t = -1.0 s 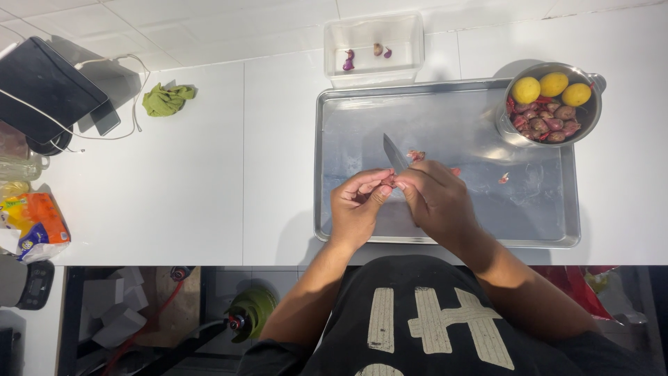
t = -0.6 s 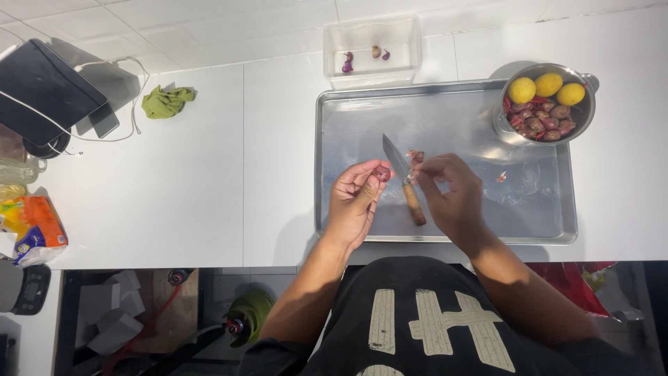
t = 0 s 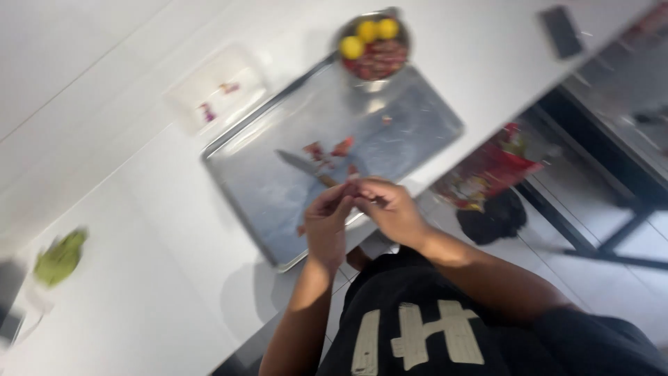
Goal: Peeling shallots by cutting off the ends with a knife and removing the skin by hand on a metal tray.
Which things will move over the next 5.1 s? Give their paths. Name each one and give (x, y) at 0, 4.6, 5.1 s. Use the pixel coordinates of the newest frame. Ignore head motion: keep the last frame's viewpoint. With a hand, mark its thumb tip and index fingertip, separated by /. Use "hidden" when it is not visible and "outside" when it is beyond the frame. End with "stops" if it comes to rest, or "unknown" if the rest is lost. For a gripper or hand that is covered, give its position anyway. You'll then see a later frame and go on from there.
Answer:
right hand: (350, 199)/(347, 185) outside outside

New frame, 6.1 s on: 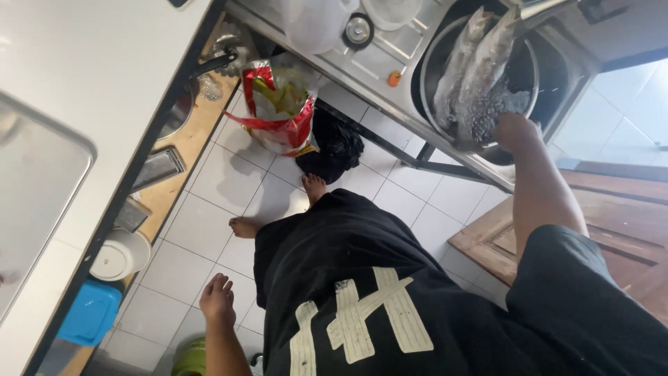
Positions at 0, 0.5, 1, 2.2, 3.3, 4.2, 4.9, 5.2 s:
left hand: (222, 279)/(221, 277) (231, 287)/(231, 288) (215, 303)/(218, 302) outside outside outside outside outside
right hand: (495, 130)/(500, 124) (549, 103)/(539, 81) (550, 60)/(563, 26) outside (13, 206)/(29, 186) outside outside outside

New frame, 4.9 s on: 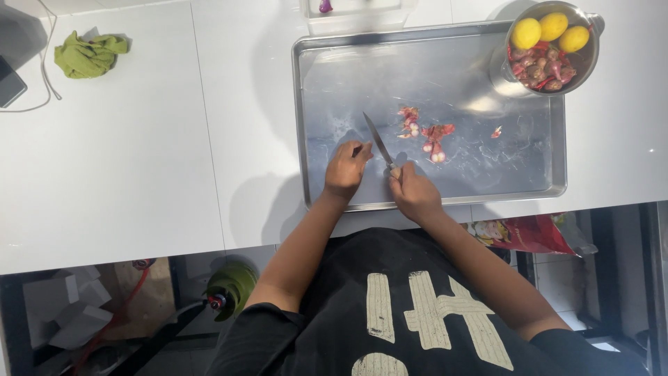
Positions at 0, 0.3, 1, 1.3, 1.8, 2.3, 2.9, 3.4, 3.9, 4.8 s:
wooden-handled knife: (387, 159) (385, 155) (383, 158) (377, 151) (374, 146) (391, 136) stops
shallot: (366, 151) (365, 146) (366, 141) (363, 142) (364, 144) (361, 147) (374, 148) (382, 152) (401, 213) (385, 81)
left hand: (372, 155)/(369, 147) (372, 144)/(367, 139) (366, 141)/(367, 140) (365, 141)/(367, 141) (371, 149)/(365, 141) (367, 155)/(359, 138) (373, 158)/(367, 135) (369, 141)/(381, 129) (363, 151)/(361, 150) (354, 199)/(352, 188)
right hand: (392, 179)/(403, 179) (389, 176)/(400, 175) (385, 179)/(396, 183) (378, 171)/(390, 173) (374, 164)/(386, 168) (390, 155)/(405, 143) (385, 145)/(385, 148) (392, 138)/(392, 143) (431, 145)/(431, 148) (386, 218)/(379, 215)

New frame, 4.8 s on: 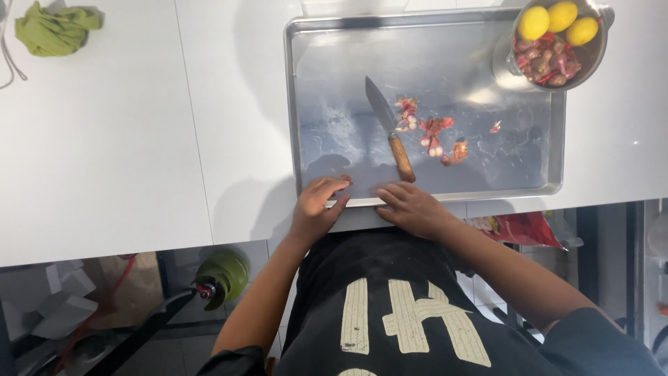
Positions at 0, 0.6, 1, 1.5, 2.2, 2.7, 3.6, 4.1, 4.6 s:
wooden-handled knife: (390, 129) (390, 129) (390, 129) (390, 129) (390, 129) (390, 129) (377, 142) stops
shallot: (386, 68) outside outside stops
shallot: hidden hidden hidden (573, 58) (468, 126) (388, 146) (358, 131) stops
left hand: (351, 195)/(350, 183) (324, 201)/(323, 195) (336, 186)/(330, 174) (365, 171)/(362, 158) (442, 152)/(435, 123) (374, 158)/(371, 135) (364, 134)/(358, 122) stops
right hand: (384, 212)/(376, 210) outside (602, 56)/(589, 36) (571, 71)/(580, 69) (490, 125)/(488, 111) (391, 158)/(397, 148) (379, 161)/(386, 158) (378, 167)/(386, 167) (377, 163)/(385, 167)

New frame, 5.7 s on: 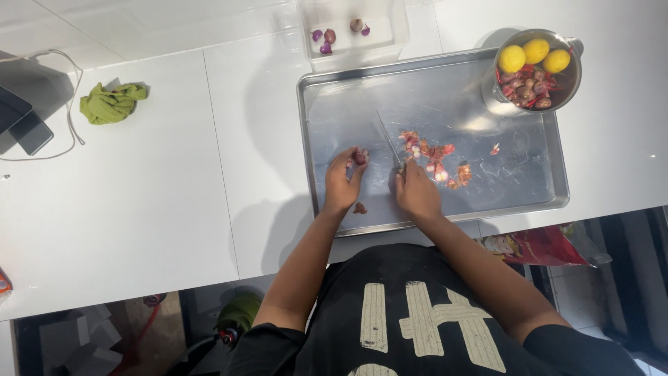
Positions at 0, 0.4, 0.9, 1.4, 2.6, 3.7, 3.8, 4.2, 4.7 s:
wooden-handled knife: (397, 158) (406, 187) stops
shallot: (360, 158) (378, 165) (381, 161) (384, 158) (401, 165) (417, 171) (417, 172) (421, 179) (410, 169)
left hand: (365, 164)/(355, 149) (383, 174)/(373, 150) (388, 172)/(380, 147) (385, 165)/(374, 147) (393, 167)/(393, 153) (419, 179)/(409, 157) (420, 181)/(410, 160) (418, 187)/(412, 165) (402, 176)/(403, 149)
right hand: (399, 177)/(407, 168) (383, 161)/(376, 160) (391, 159)/(391, 159) (394, 164)/(397, 164) (417, 163)/(414, 169) (432, 172)/(429, 169) (433, 172)/(428, 172) (442, 171)/(440, 174) (447, 170)/(440, 160)

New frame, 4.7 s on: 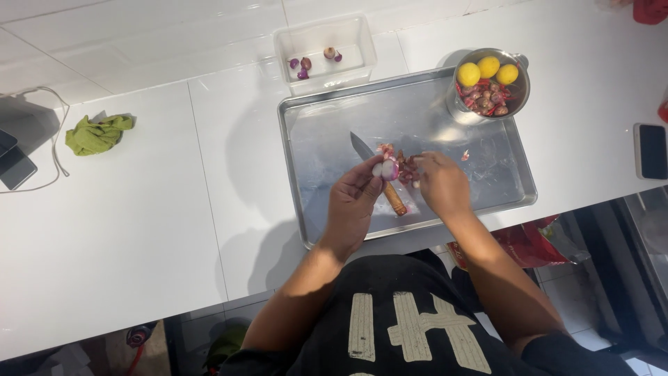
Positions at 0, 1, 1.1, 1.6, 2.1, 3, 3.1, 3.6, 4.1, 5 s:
wooden-handled knife: (380, 175) (380, 175) (380, 175) (380, 175) (380, 175) (380, 175) (380, 175) (380, 175) (380, 175) (366, 183)
shallot: (386, 169) (390, 172) (389, 173) (378, 167) (380, 167) (328, 92) (319, 64) (314, 53) stops
shallot: hidden hidden hidden hidden hidden hidden hidden (506, 91) (390, 160) (344, 184)
left hand: (381, 177)/(380, 154) (406, 189)/(386, 161) (402, 185)/(384, 161) (382, 178)/(373, 152) (377, 173)/(373, 154) (339, 82)/(328, 75) (329, 55)/(319, 48) (323, 108)/(315, 94) (380, 174)/(371, 157) (347, 187)/(347, 182)
right hand: (424, 174)/(417, 165) (405, 167)/(399, 180) (401, 171)/(396, 184) (425, 149)/(425, 152) (410, 163)/(408, 146) (348, 79)/(352, 79) (346, 56)/(349, 55) (509, 94)/(513, 79) (386, 165)/(392, 157) (377, 195)/(380, 184)

